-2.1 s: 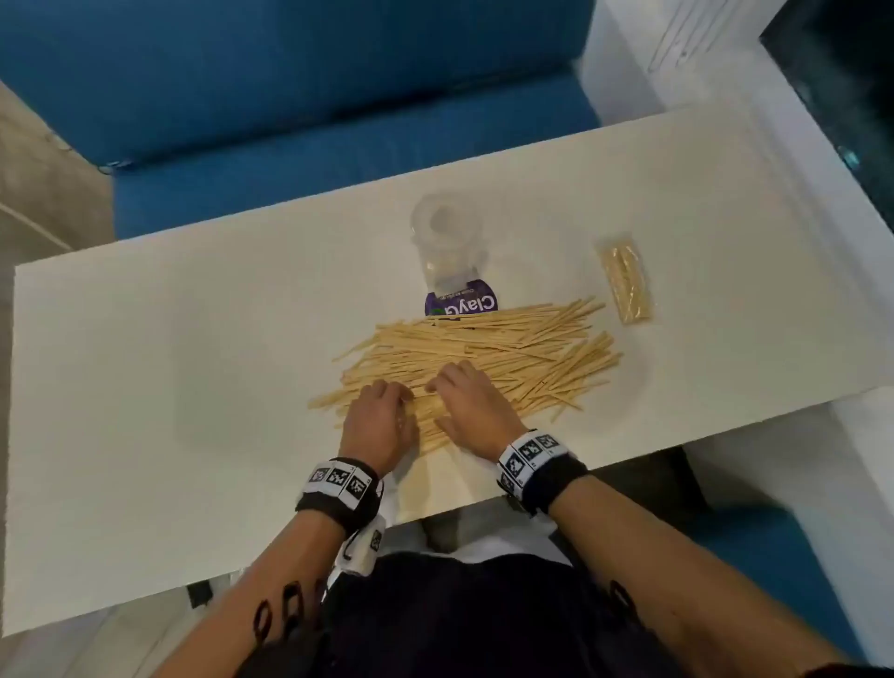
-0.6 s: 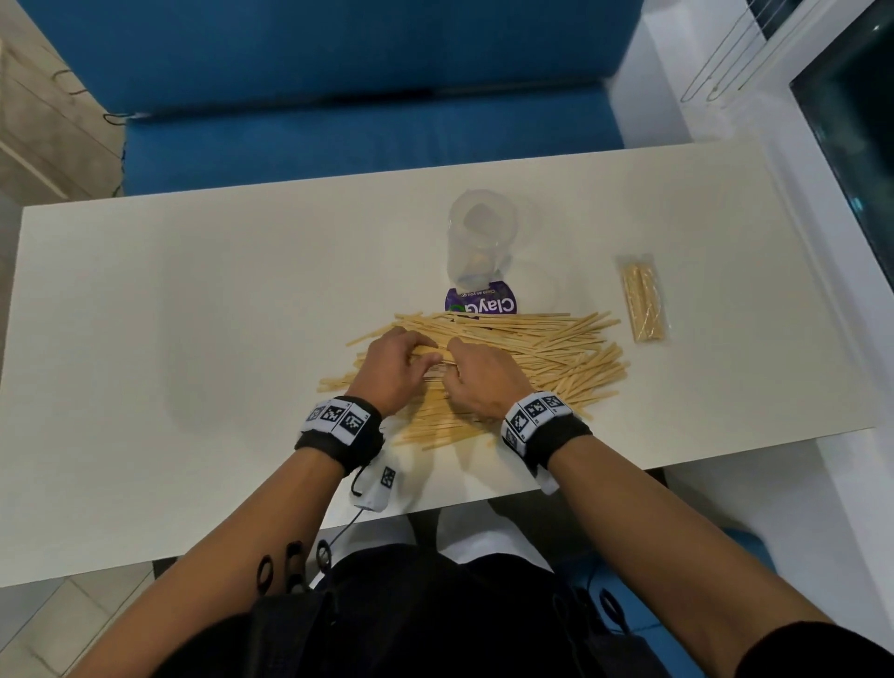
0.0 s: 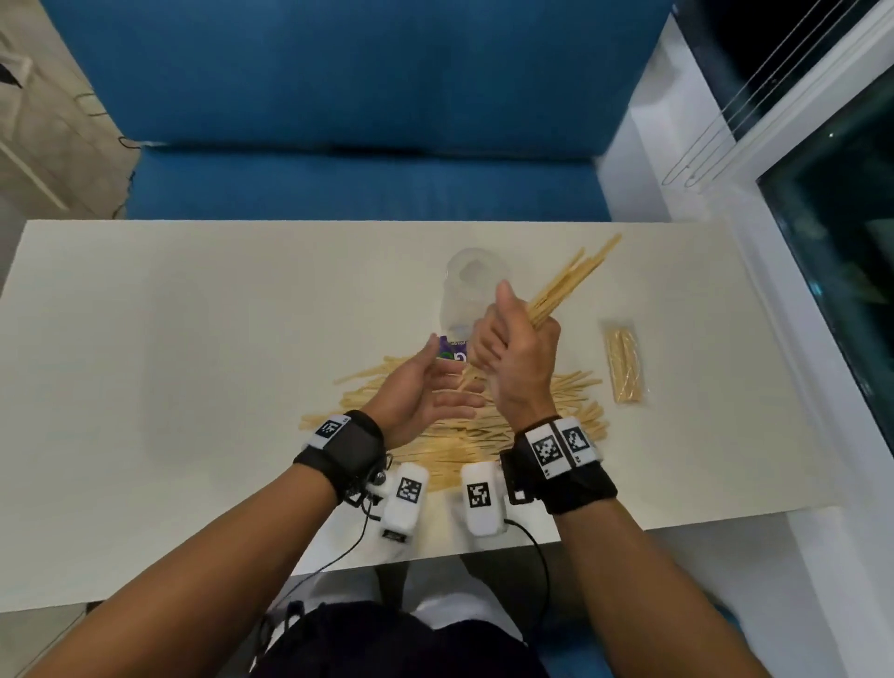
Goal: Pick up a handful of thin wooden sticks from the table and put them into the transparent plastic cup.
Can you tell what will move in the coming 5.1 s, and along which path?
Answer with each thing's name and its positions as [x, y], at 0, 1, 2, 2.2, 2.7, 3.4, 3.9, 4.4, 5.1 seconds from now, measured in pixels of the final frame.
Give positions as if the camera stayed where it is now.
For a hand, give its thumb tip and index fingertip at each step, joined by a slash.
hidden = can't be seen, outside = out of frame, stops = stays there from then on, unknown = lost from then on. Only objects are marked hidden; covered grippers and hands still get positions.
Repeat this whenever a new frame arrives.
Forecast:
bunch of thin wooden sticks: [538, 310] [469, 356] [448, 357] [450, 357] [435, 359] [469, 287] [475, 285] stops
left hand: [438, 337]/[474, 373] [472, 343]/[486, 343] [431, 354]/[430, 366] [434, 345]/[435, 366] [436, 347]/[435, 357] [489, 309]/[458, 245] [486, 306]/[459, 243] [443, 315]/[429, 277] [379, 428]/[382, 415]
right hand: [497, 288]/[507, 345] [439, 329]/[445, 331] [442, 342]/[444, 332] [438, 342]/[443, 339] [441, 348]/[437, 345] [491, 261]/[483, 267] [474, 279]/[470, 276] [506, 283]/[492, 280] [425, 422]/[417, 408]

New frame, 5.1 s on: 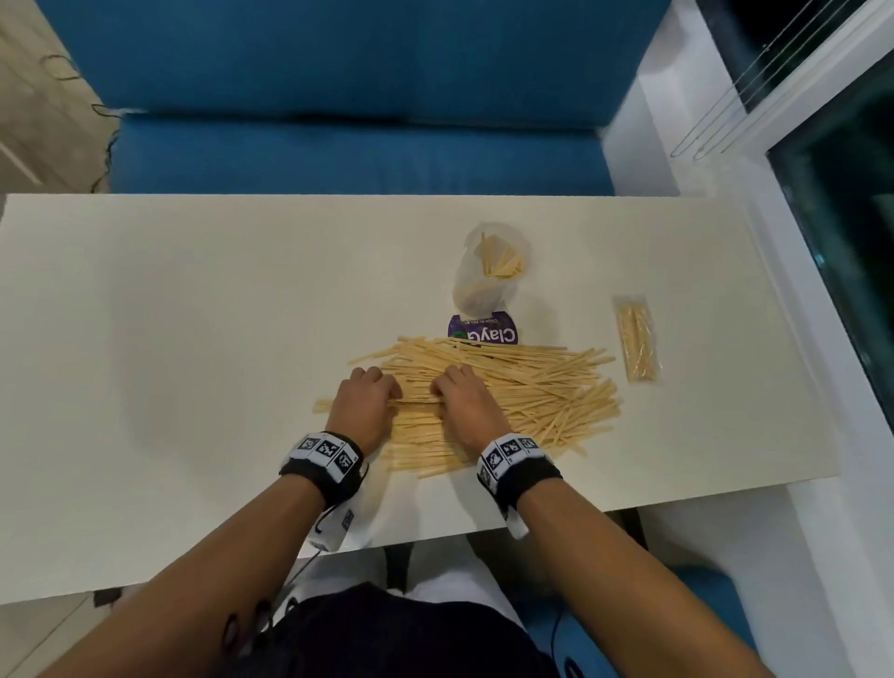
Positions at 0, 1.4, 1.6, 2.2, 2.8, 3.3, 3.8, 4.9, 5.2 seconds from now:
bunch of thin wooden sticks: hidden [509, 291] [534, 277] [564, 294] [516, 305] [512, 323] [496, 326] [501, 325] [501, 331]
left hand: [395, 411]/[398, 397] [424, 353]/[437, 351] [447, 320]/[475, 353] [454, 344]/[446, 380] [476, 325]/[491, 332] [478, 333]/[492, 336] [490, 339]/[495, 350] [481, 322]/[476, 358] [472, 335]/[469, 360]
right hand: [441, 404]/[433, 390] [501, 293]/[489, 290] [531, 266]/[523, 259] [585, 255]/[564, 282] [519, 291]/[494, 303] [532, 300]/[500, 319] [499, 319]/[467, 319] [479, 318]/[478, 311] [556, 272]/[545, 257]

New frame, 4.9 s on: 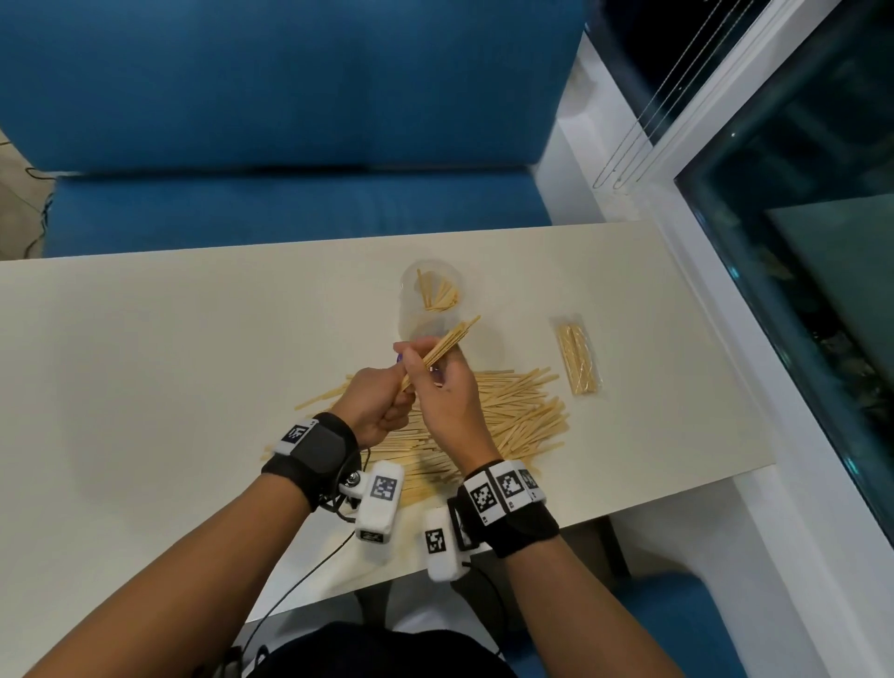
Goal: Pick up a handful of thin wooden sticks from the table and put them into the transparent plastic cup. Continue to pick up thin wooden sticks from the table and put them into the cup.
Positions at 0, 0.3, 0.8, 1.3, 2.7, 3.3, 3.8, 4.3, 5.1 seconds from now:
bunch of thin wooden sticks: [434, 355] [433, 361] [424, 328] [427, 286] hidden hidden hidden hidden hidden
left hand: [418, 354]/[415, 389] [410, 367]/[407, 392] [403, 312]/[417, 342] [458, 325]/[415, 263] [445, 311]/[407, 257] [444, 310]/[411, 256] [445, 311]/[409, 256] [443, 313]/[408, 255] [366, 425]/[372, 421]
right hand: [411, 351]/[411, 344] [471, 302]/[464, 289] [450, 314]/[442, 310] [444, 269]/[427, 269] [415, 305]/[426, 295] [435, 283]/[427, 282] [433, 300]/[436, 291] [452, 271]/[449, 268] [421, 452]/[409, 449]

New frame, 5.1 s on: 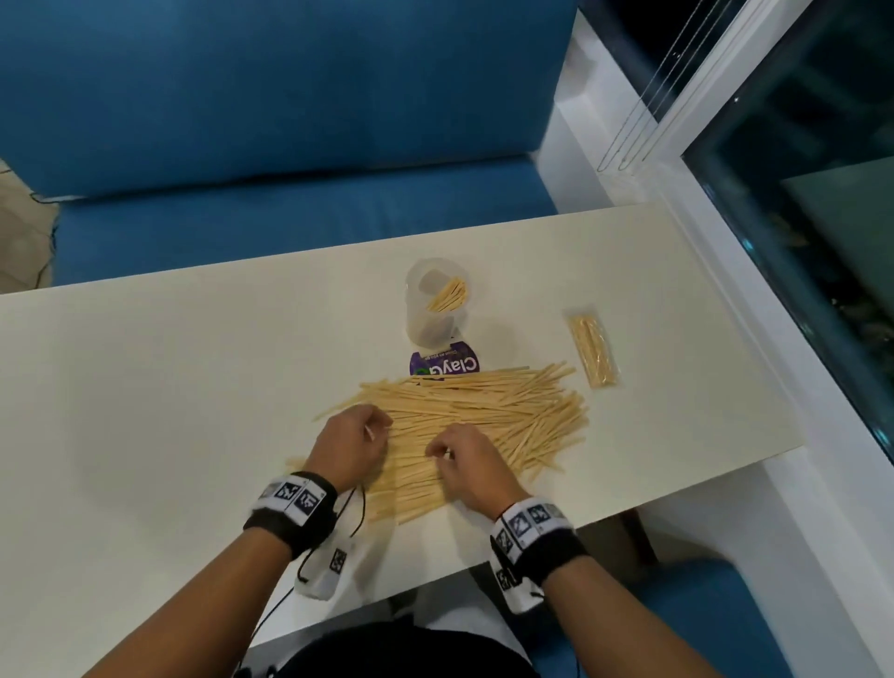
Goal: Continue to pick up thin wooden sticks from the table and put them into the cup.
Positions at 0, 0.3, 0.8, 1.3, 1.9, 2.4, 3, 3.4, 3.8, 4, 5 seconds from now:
bunch of thin wooden sticks: hidden hidden [388, 469] [390, 439] [400, 401] [440, 376] [434, 367] [453, 358] [462, 348] [465, 352] [440, 367]
left hand: [384, 434]/[390, 429] [366, 498]/[365, 479] [366, 482]/[364, 482] [350, 445]/[350, 432] [357, 371]/[371, 375] [393, 366]/[396, 362] [409, 350]/[408, 342] [429, 412]/[442, 402] [446, 402]/[447, 420] [446, 399]/[453, 409] [424, 364]/[443, 367]
right hand: [441, 457]/[429, 455] [425, 482]/[408, 470] [420, 472]/[409, 466] [443, 454]/[416, 439] [442, 426]/[417, 423] [435, 372]/[425, 371] [426, 360]/[412, 349] [453, 341]/[440, 322] [460, 344]/[447, 325] [466, 328]/[452, 328] [432, 357]/[412, 359]

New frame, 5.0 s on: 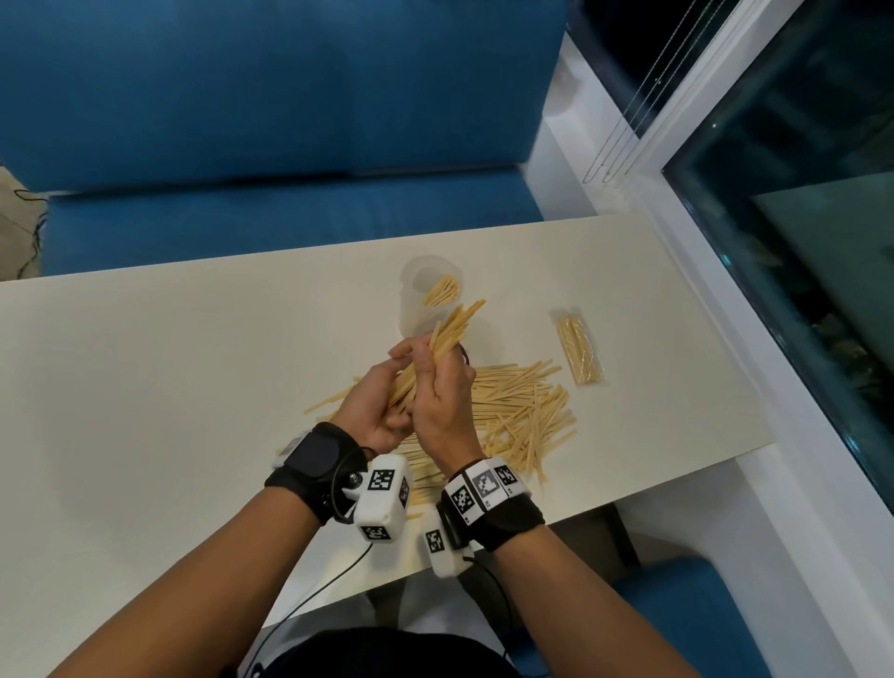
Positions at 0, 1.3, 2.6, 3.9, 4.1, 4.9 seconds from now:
bunch of thin wooden sticks: [433, 354] [421, 377] [419, 299] hidden hidden hidden
left hand: [418, 353]/[436, 355] [412, 370]/[410, 397] [442, 308]/[410, 254] [411, 401]/[410, 397] [423, 450]/[420, 439] [454, 465]/[456, 449]
right hand: [426, 342]/[407, 346] [430, 353]/[432, 334] [431, 292]/[422, 292] [500, 399]/[486, 391] [507, 455]/[523, 441] [505, 446]/[517, 435]

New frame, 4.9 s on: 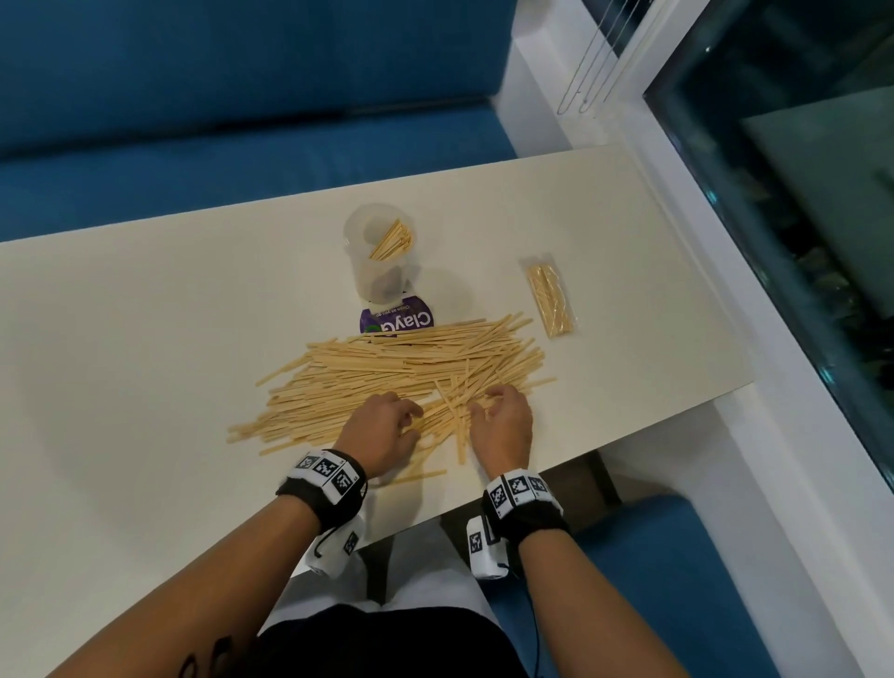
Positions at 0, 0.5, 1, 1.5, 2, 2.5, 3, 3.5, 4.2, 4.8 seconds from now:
bunch of thin wooden sticks: hidden hidden hidden [492, 387] [489, 379] [498, 374] [494, 361] [502, 352] [483, 352] [497, 351]
left hand: [419, 429]/[421, 413] [472, 407]/[440, 399] [445, 394]/[444, 380] [465, 384]/[460, 371] [464, 382]/[466, 379] [459, 368]/[460, 363] [471, 381]/[469, 370] [477, 379]/[476, 371] [454, 365]/[465, 355] [458, 358]/[464, 347]
right hand: [472, 406]/[485, 393] [497, 394]/[483, 363] [493, 374]/[487, 354] [490, 382]/[493, 385] [473, 368]/[484, 377] [492, 366]/[486, 373] [503, 353]/[499, 340] [515, 328]/[499, 332] [475, 351]/[496, 367] [505, 353]/[515, 355]

